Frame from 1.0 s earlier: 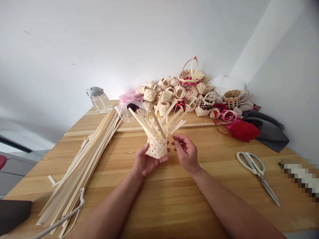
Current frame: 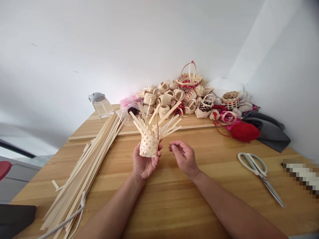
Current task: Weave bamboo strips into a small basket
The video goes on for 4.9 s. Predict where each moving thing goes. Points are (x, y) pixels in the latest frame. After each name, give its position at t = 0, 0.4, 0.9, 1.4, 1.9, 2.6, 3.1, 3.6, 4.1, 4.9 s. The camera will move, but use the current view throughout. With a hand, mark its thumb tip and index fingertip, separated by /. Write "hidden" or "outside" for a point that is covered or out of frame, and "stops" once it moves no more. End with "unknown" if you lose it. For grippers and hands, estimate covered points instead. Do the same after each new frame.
partly woven bamboo basket with loose strip ends: (150, 141) (152, 141) (152, 141) (159, 145) (158, 145) (158, 145) (158, 146) (160, 149) (160, 148) (155, 142)
left hand: (143, 143)/(160, 140) (145, 144)/(157, 139) (145, 143)/(159, 140) (155, 147)/(160, 141) (161, 150)/(157, 138) (161, 149)/(158, 140) (158, 149)/(160, 141) (158, 151)/(161, 144) (160, 149)/(160, 143) (163, 150)/(147, 135)
right hand: (173, 146)/(170, 144) (173, 145)/(170, 144) (172, 147)/(169, 146) (167, 151)/(167, 141) (166, 153)/(167, 143) (165, 153)/(167, 143) (165, 151)/(168, 144) (167, 148)/(169, 147) stops

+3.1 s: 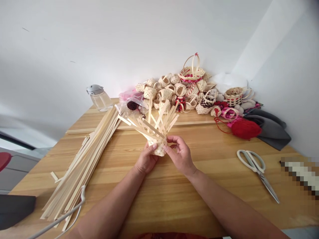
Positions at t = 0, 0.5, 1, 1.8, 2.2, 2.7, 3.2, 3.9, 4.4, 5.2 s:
left hand: (158, 144)/(160, 136) (158, 146)/(161, 140) (160, 145)/(160, 138) (163, 145)/(146, 130) (162, 147)/(151, 131) (160, 147)/(151, 131) (165, 148)/(157, 133) (151, 141)/(156, 134) (157, 141)/(152, 131) (163, 145)/(157, 135)
right hand: (165, 146)/(168, 139) (167, 144)/(168, 143) (169, 143)/(169, 141) (169, 143)/(166, 143) (165, 152)/(163, 137) (167, 149)/(172, 133) (167, 146)/(173, 132) (167, 147)/(172, 133) (169, 146)/(170, 132) (170, 145)/(173, 132)

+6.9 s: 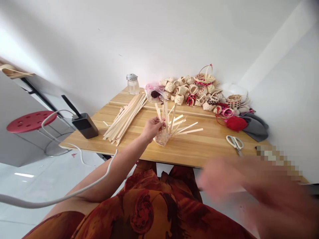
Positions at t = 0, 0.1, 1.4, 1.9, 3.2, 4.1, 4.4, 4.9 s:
partly woven bamboo basket with loose strip ends: (163, 133) (164, 135) (166, 133) (168, 135) (172, 123) (170, 124) (176, 128) (175, 126)
left hand: (168, 121)/(164, 121) (167, 122)/(165, 122) (171, 127)/(173, 124) (173, 128)/(176, 129) (177, 116)/(180, 116) (174, 119)/(179, 121) (181, 122)/(183, 127) (182, 122)/(178, 125)
right hand: (206, 150)/(195, 141) (187, 143)/(184, 137) (173, 128)/(174, 129) (175, 130)/(176, 130) (180, 122)/(180, 123) (178, 122)/(175, 125) (184, 123)/(181, 126) (181, 124)/(178, 126)

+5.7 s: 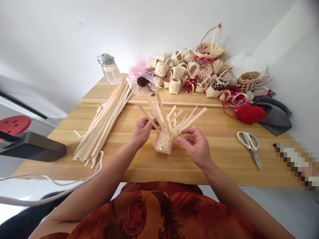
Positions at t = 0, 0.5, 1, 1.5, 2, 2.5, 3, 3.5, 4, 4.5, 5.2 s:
partly woven bamboo basket with loose strip ends: (164, 138) (167, 138) (170, 142) (172, 144) (177, 148) (182, 152) (182, 155) (174, 149) (174, 146) stops
left hand: (156, 116)/(157, 123) (156, 119)/(157, 123) (161, 123)/(161, 127) (160, 124)/(160, 128) (170, 132)/(167, 137) (182, 134)/(175, 139) (186, 142)/(178, 144) (173, 133)/(169, 137) (170, 130)/(170, 132) (168, 132)/(165, 137) (167, 138)/(163, 142)
right hand: (178, 138)/(182, 133) (172, 139)/(178, 128) (175, 143)/(181, 133) (178, 144)/(186, 137) (184, 147)/(191, 146) (188, 149)/(191, 146) (192, 153)/(193, 150) (184, 147)/(185, 143) (185, 140)/(186, 143) (183, 140)/(187, 142) (181, 140)/(188, 139)

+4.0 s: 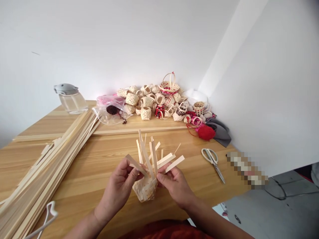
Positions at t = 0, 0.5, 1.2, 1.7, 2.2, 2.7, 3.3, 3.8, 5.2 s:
partly woven bamboo basket with loose strip ends: (147, 183) (146, 178) (147, 180) (144, 174) (144, 174) (143, 176) (143, 181) (146, 178) (140, 166)
left hand: (141, 166)/(141, 167) (139, 167)/(136, 173) (139, 174)/(135, 180) (136, 167)/(134, 172) (136, 166)/(134, 170) (139, 172)/(141, 170) (137, 170)/(135, 173) (137, 170)/(142, 171) (135, 160)/(139, 157)
right hand: (157, 173)/(159, 175) (156, 173)/(160, 172) (154, 173)/(161, 168) (153, 167)/(157, 164) (156, 159)/(159, 161) (154, 164)/(155, 163) (151, 169)/(153, 166) (156, 166)/(158, 165) (158, 166)/(158, 153)

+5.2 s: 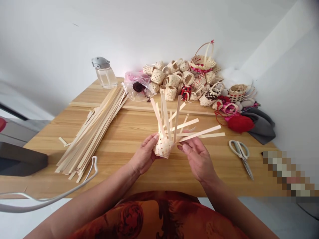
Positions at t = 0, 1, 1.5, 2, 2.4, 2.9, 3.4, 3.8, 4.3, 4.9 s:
partly woven bamboo basket with loose strip ends: (165, 142) (158, 141) (163, 153) (163, 155) (163, 157) (167, 156) (165, 157) (164, 156) (166, 159) (166, 155)
left hand: (161, 136)/(163, 134) (158, 137)/(154, 132) (163, 144)/(162, 141) (165, 143)/(163, 144) (166, 146)/(164, 144) (168, 148)/(166, 146) (165, 146)/(165, 145) (164, 145)/(165, 145) (167, 149)/(166, 147) (170, 150)/(168, 145)
right hand: (184, 145)/(184, 133) (187, 149)/(185, 147) (185, 158)/(184, 155) (173, 156)/(170, 149) (172, 155)/(168, 152) (174, 158)/(171, 153) (182, 154)/(181, 153) (193, 147)/(185, 145) (179, 157)/(173, 155) (175, 159)/(177, 160)

